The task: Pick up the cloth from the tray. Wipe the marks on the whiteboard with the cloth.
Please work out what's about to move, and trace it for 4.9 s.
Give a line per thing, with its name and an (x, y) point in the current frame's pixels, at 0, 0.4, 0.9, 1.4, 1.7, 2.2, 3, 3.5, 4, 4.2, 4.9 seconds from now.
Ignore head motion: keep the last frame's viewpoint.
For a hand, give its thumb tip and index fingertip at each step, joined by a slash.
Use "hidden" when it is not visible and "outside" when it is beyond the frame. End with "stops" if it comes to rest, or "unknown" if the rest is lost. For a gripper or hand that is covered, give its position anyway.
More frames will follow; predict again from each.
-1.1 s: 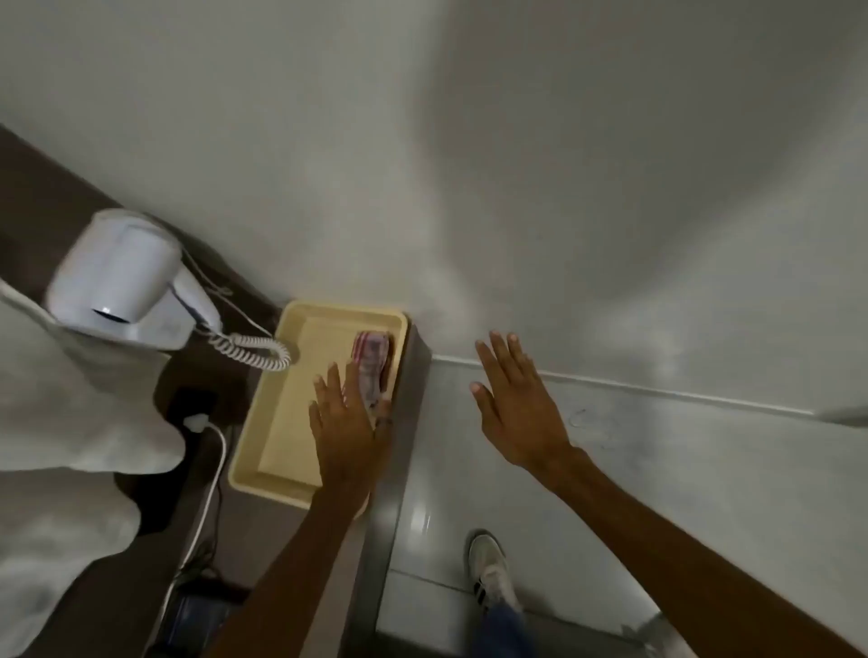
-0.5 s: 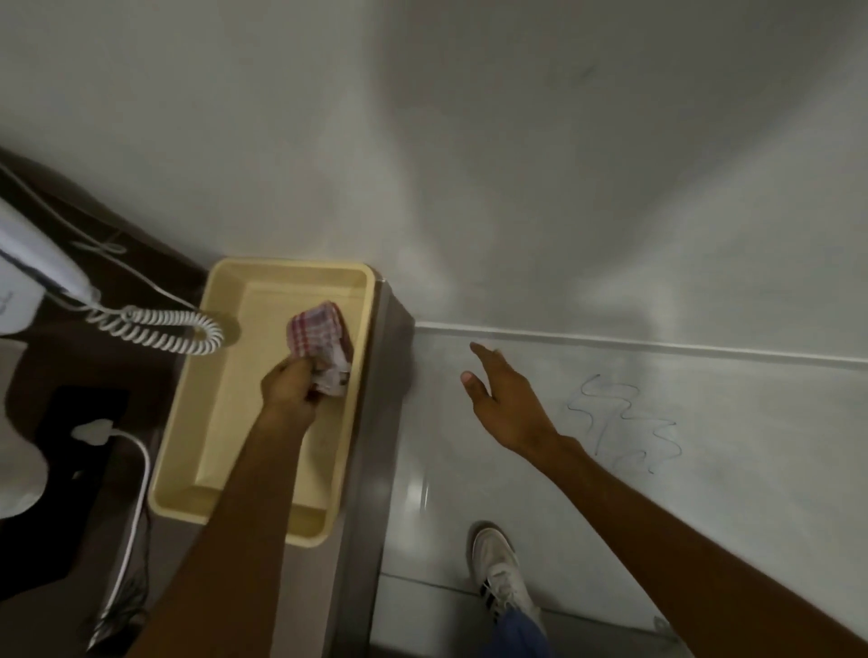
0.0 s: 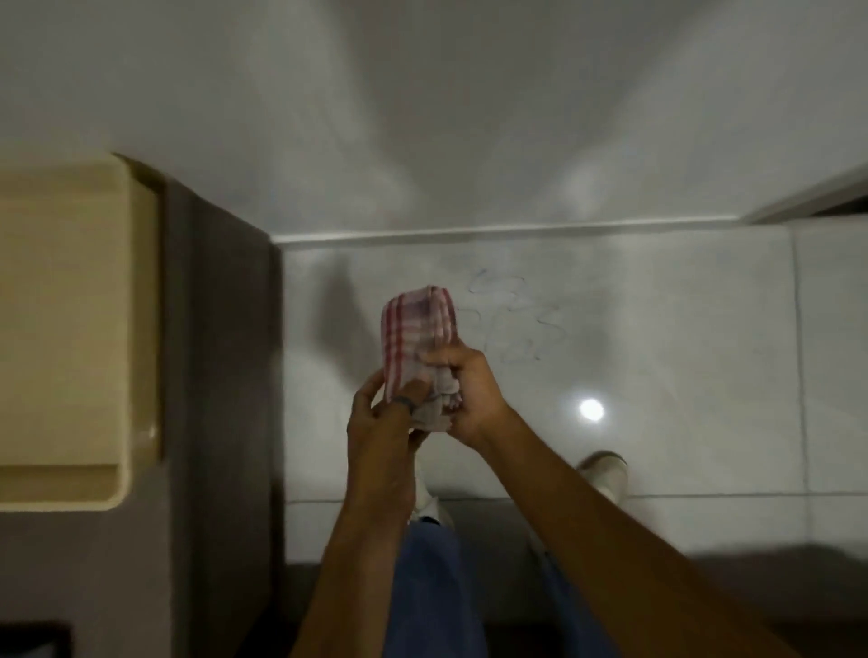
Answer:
red and white checked cloth: (420, 353) (563, 377) (529, 385) (561, 297) (531, 372) (501, 339) (512, 416) (501, 297) (472, 385) (468, 394) (546, 335)
left hand: (415, 383)/(395, 364) (445, 390)/(420, 367) (417, 353)/(402, 331) stops
right hand: (415, 356)/(400, 336) (566, 402)/(570, 355) (524, 413)/(499, 395) (531, 311)/(536, 276) (497, 380)/(512, 348) (486, 363)/(468, 343) (516, 450)/(489, 435) (475, 307)/(471, 279) (449, 418)/(436, 390) (460, 421)/(439, 409) (528, 329)/(549, 304)

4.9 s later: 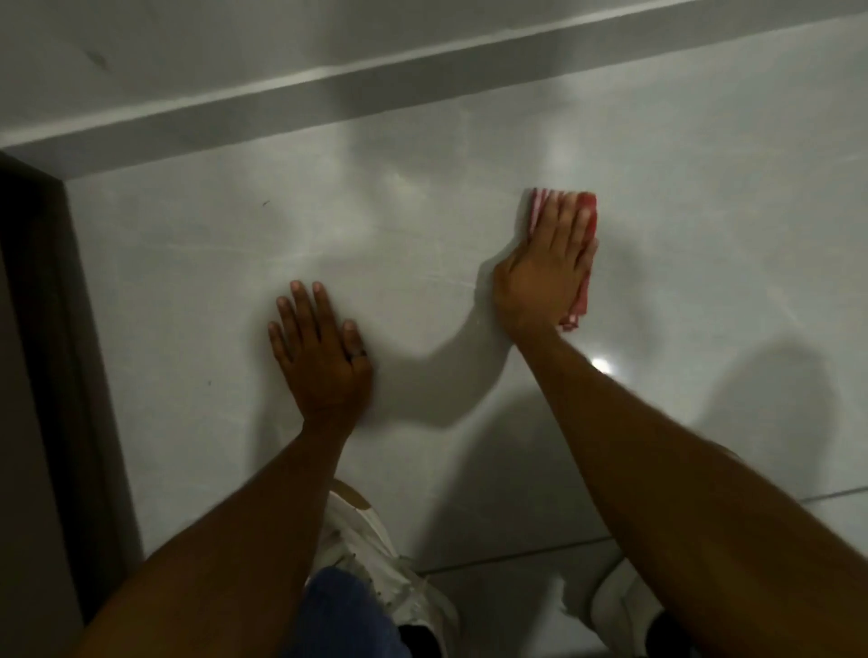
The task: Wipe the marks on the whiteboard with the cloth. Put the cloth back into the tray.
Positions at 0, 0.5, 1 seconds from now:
red and white checked cloth: (562, 254) (424, 392) hidden
left hand: (340, 324)/(306, 289) (331, 337)/(350, 361) unknown
right hand: (528, 248)/(560, 197) (411, 343)/(420, 318) unknown

